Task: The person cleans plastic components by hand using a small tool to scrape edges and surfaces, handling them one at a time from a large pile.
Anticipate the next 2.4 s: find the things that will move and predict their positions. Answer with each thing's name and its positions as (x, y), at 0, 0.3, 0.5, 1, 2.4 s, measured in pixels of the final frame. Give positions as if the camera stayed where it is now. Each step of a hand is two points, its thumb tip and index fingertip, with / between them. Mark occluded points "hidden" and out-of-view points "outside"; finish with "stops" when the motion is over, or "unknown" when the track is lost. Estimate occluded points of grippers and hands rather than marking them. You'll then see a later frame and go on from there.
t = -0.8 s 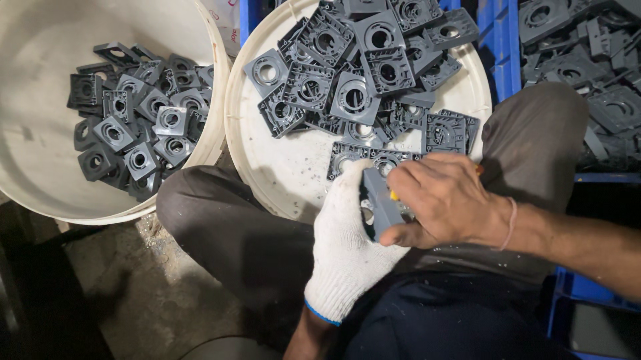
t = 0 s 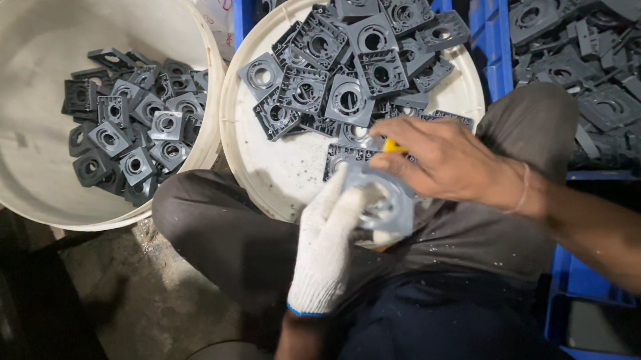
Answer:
gray square plastic component: (377, 200) (352, 181) (356, 185) (354, 186) (142, 140)
yellow utility knife: (411, 149) (423, 160) (425, 163) (427, 174) (415, 192)
gray square plastic component: (439, 123) (439, 123) (439, 123) (439, 123) (382, 192)
left hand: (360, 193)/(374, 167) (329, 187)/(341, 160) (332, 190)/(343, 163) (336, 192)/(348, 166) (418, 232)/(373, 151)
right hand: (376, 164)/(377, 133) (378, 215)/(392, 160) (375, 220)/(400, 169) (375, 219)/(400, 184) (388, 237)/(373, 171)

